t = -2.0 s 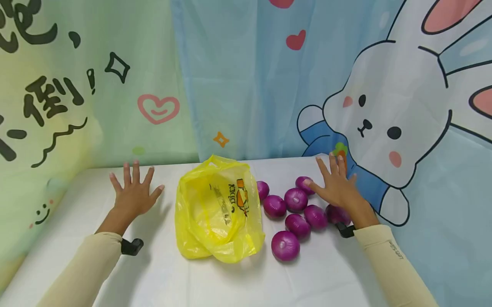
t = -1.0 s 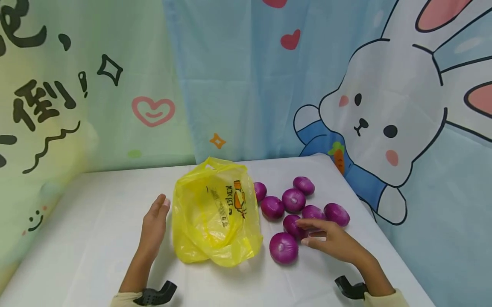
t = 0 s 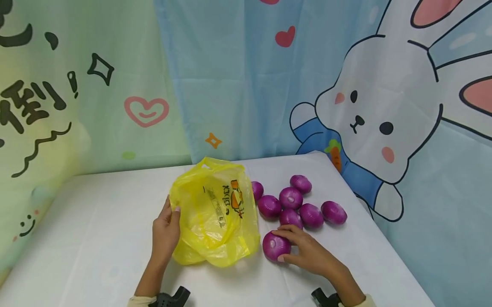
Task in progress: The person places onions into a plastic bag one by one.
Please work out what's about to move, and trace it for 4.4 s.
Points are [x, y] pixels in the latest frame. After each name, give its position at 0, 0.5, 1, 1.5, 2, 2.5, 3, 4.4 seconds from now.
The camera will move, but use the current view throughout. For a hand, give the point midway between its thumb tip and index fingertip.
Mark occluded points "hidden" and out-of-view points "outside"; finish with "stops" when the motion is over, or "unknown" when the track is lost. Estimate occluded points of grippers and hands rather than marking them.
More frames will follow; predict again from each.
large purple onion: [276, 246] [281, 232] [269, 202] [254, 187] [230, 195] [214, 189] [214, 193] [209, 197]
right hand: [280, 243] [286, 229] [277, 198] [261, 184] [238, 189] [222, 184] [221, 187] [244, 181]

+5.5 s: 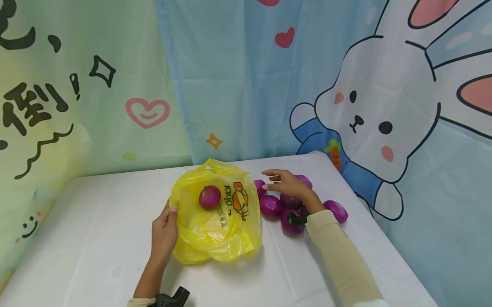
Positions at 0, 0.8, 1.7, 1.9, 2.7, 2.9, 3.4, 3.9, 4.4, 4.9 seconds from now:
small purple onion: [260, 188] [260, 187] [256, 176] [254, 174] [244, 170] [238, 177] [225, 193] [219, 200] [217, 201] [216, 207]
right hand: [268, 179] [260, 185] [263, 173] [262, 170] [255, 166] [249, 172] [235, 187] [229, 194] [228, 195] [227, 200]

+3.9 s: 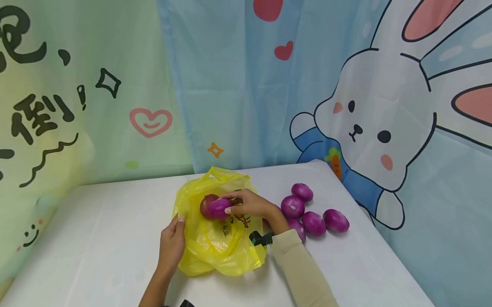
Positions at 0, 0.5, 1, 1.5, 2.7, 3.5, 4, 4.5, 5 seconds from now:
right hand: [229, 202] [228, 203] [227, 209] [225, 210] [237, 205] [266, 198] [274, 199] [273, 205] [269, 209]

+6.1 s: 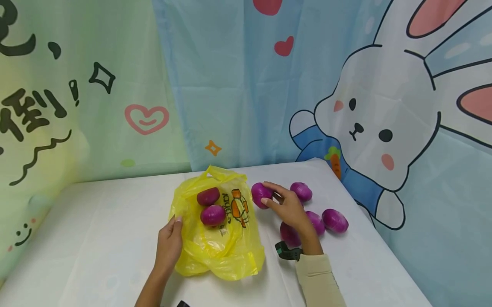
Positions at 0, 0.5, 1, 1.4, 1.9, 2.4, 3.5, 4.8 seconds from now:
purple onion: [262, 195] [243, 195] [233, 205] [230, 205] [227, 209] stops
right hand: [268, 190] [250, 190] [237, 198] [233, 198] [231, 201] [230, 203] [232, 199] [289, 210]

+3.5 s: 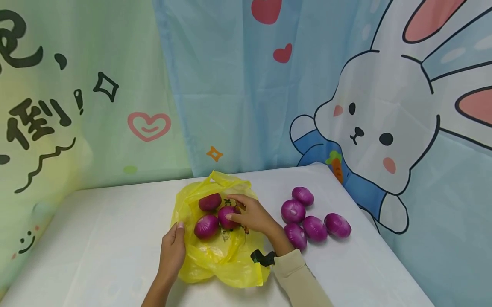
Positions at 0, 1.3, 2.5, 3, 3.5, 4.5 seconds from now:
purple onion: [296, 236] [296, 236] [296, 236] [289, 236] [288, 235] [280, 210]
right hand: [233, 204] [291, 215] [297, 228] [288, 234] [289, 232] [284, 205]

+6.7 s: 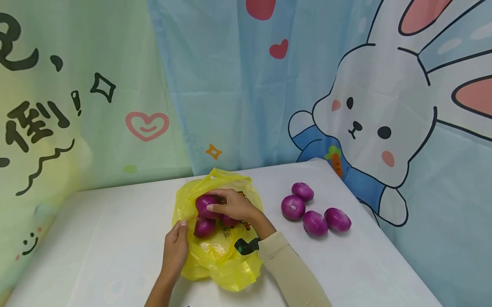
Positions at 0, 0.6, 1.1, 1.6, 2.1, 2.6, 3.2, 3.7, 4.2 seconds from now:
purple onion: [208, 206] [200, 209] [199, 219] stops
right hand: [212, 200] [202, 203] [200, 214] [199, 210] [208, 207] [224, 214] [261, 215] [301, 219] [332, 215]

